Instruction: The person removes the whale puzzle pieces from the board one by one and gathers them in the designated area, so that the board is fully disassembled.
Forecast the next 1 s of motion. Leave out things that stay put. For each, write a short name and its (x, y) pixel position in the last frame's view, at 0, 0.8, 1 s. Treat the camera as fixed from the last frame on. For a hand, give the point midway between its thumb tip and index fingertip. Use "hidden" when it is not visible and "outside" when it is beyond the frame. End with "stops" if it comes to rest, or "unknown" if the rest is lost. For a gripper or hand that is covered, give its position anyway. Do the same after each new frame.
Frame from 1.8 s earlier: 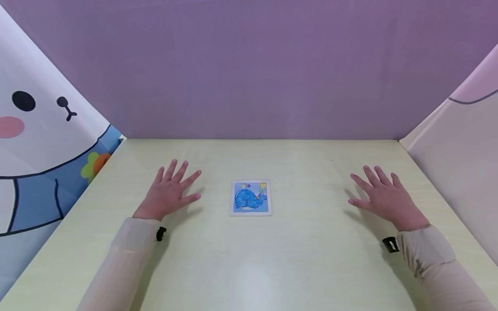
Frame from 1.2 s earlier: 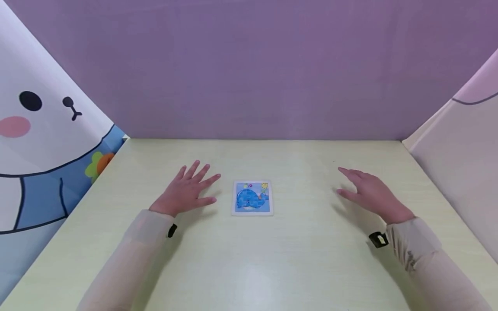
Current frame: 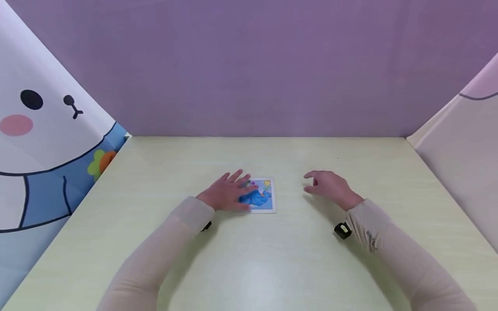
right hand: (304, 184) (278, 187) (273, 188)

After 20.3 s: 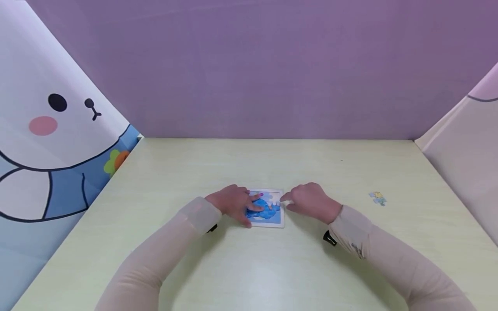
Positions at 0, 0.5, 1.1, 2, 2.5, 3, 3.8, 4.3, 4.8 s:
blue whale-tail puzzle piece: (275, 207) (275, 207) (275, 207) (275, 207) (275, 207) (275, 207) (274, 205) (280, 207) (289, 207)

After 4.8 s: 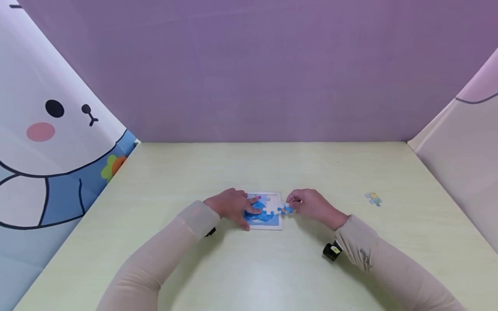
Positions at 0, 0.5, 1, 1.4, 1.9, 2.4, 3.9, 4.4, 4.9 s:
blue whale-tail puzzle piece: (286, 209) (299, 208) (317, 209) (335, 212) (354, 214) (370, 218) (381, 218) stops
right hand: (288, 206) (301, 204) (318, 205) (337, 208) (356, 211) (373, 214) (384, 214) unknown

